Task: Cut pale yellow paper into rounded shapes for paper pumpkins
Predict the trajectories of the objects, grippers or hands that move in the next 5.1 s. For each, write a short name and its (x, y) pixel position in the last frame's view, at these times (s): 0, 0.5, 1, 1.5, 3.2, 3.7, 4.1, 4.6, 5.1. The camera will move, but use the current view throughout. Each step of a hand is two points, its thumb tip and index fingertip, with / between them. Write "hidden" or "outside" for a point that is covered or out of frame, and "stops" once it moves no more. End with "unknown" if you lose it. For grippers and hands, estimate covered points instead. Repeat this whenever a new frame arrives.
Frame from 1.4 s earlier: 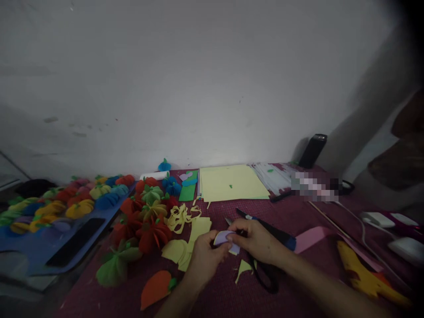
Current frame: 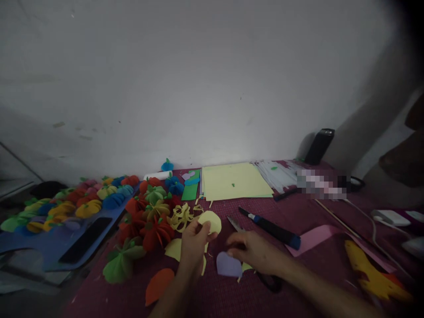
rounded pale yellow paper piece: (211, 223) (215, 232) (216, 240) (218, 241) (226, 252) (226, 254) (227, 257) (226, 256) (214, 233)
black-handled scissors: (252, 249) (252, 247) (259, 241) (241, 247) (257, 251) (255, 251) (255, 254) (256, 252) (255, 234)
left hand: (211, 220)/(211, 220) (218, 226)/(220, 229) (219, 228)/(222, 230) (221, 229)/(220, 231) (231, 238)/(232, 248) (232, 241)/(233, 250) (232, 243)/(234, 251) (233, 244)/(233, 253) (213, 224)/(217, 222)
right hand: (231, 247)/(229, 246) (271, 266)/(257, 244) (274, 258)/(263, 250) (266, 267)/(244, 244) (276, 269)/(251, 250) (275, 270)/(252, 255) (273, 273)/(251, 258) (274, 272)/(254, 260) (263, 244)/(256, 232)

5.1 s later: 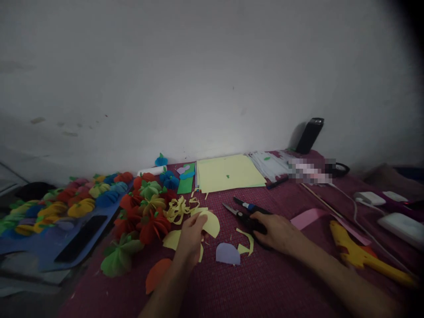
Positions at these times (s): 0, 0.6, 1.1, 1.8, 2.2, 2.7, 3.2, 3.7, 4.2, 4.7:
lavender paper template: (228, 254) (228, 254) (228, 254) (228, 254) (228, 254) (228, 254) (228, 254) (226, 255) (227, 253) (227, 232)
rounded pale yellow paper piece: (209, 223) (237, 234) (233, 239) hidden hidden (173, 239) stops
pale yellow paper rectangle: (198, 217) (198, 217) (198, 217) (197, 222) (198, 222) (213, 216) (219, 225) (209, 220) (209, 218) (212, 220)
left hand: (207, 215)/(211, 213) (214, 219)/(214, 219) (152, 216)/(145, 204) (183, 209)/(179, 201) (187, 212)/(184, 205) (193, 210)/(208, 215) (217, 225)/(214, 225) (205, 217)/(207, 226) (206, 216)/(210, 221) (206, 217)/(211, 217)
right hand: (256, 230)/(249, 219) (243, 230)/(247, 233) (240, 234)/(240, 230) (201, 238)/(203, 225) (207, 228)/(207, 232) (230, 218)/(222, 218) (228, 220)/(226, 220) (230, 249)/(224, 236) (231, 263)/(227, 246) (239, 232)/(234, 235)

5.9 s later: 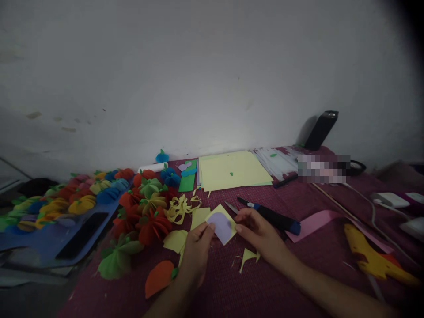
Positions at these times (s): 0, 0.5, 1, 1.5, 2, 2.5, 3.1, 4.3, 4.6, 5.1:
lavender paper template: (221, 226) (224, 228) (224, 226) (224, 229) (224, 229) (227, 226) (225, 227) (227, 230) stops
left hand: (215, 224)/(223, 228) (218, 227)/(222, 243) (223, 231)/(226, 243) (223, 230)/(226, 244) (216, 225)/(224, 232) (218, 225)/(223, 235) (230, 237)/(231, 247) (220, 227)/(225, 242) (218, 225)/(223, 239) (222, 228)/(225, 237)
right hand: (237, 227)/(236, 219) (229, 239)/(231, 249) (231, 237)/(232, 250) (231, 234)/(234, 246) (231, 233)/(235, 247) (234, 229)/(237, 242) (234, 231)/(233, 241) (234, 233)/(239, 244) stops

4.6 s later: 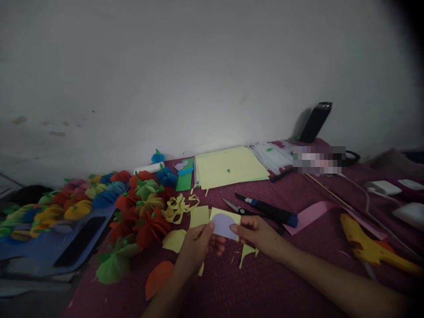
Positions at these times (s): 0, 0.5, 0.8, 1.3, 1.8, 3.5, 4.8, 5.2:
lavender paper template: (225, 226) (225, 229) (223, 231) (223, 232) (222, 232) (193, 216) (200, 202) (200, 206)
black-handled scissors: (252, 216) (252, 216) (252, 216) (252, 216) (252, 216) (252, 216) (239, 227) (234, 228)
pale yellow paper rectangle: (225, 223) (224, 225) (223, 227) (223, 229) (220, 229) (191, 214) (195, 201) (196, 206)
left hand: (215, 222)/(221, 236) (219, 225)/(223, 233) (212, 219)/(219, 229) (212, 220)/(219, 233) (221, 229)/(222, 236) (196, 215)/(193, 215) (203, 202)/(201, 199) (203, 204)/(205, 203)

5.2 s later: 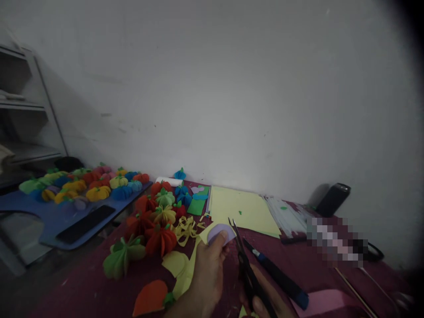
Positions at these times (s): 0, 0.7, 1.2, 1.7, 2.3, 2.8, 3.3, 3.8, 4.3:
lavender paper template: (221, 233) (221, 234) (220, 234) (220, 233) (224, 238) (231, 243) (231, 242) (233, 244) (240, 251)
black-handled scissors: (247, 269) (247, 268) (247, 268) (254, 267) (267, 274) (269, 275) (270, 275) (274, 276) (290, 279)
pale yellow paper rectangle: (217, 231) (217, 232) (216, 232) (217, 231) (221, 233) (227, 237) (228, 236) (230, 239) (237, 244)
left hand: (225, 233)/(224, 232) (226, 233)/(225, 231) (225, 232)/(225, 232) (224, 233)/(222, 230) (230, 237)/(227, 232) (237, 243)/(236, 240) (238, 244)/(236, 242) (241, 246)/(240, 244) (246, 253)/(245, 250)
right hand: (256, 299)/(238, 263) (253, 296)/(240, 263) (256, 294)/(240, 265) (262, 294)/(245, 265) (277, 301)/(256, 265) unknown

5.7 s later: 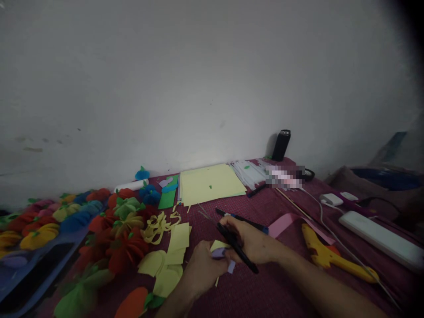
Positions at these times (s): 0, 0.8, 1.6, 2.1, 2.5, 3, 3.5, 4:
lavender paper template: (223, 257) (218, 233) (169, 221) (175, 224) (188, 228) stops
black-handled scissors: (229, 237) (234, 218) (225, 245) (217, 247) (217, 244) stops
pale yellow paper rectangle: (220, 248) (219, 224) (171, 215) (177, 218) (186, 222) stops
left hand: (226, 260)/(227, 263) (223, 235)/(221, 227) (169, 215)/(168, 214) (176, 218)/(175, 212) (187, 221)/(187, 213) (189, 223)/(187, 212) (187, 222)/(189, 218) (187, 221)/(188, 220)
right hand: (232, 258)/(224, 236) (227, 233)/(227, 216) (235, 269)/(218, 258) (221, 275)/(213, 265) (220, 268)/(211, 258) (217, 268)/(216, 262) (215, 265)/(213, 258) (218, 263)/(214, 255)

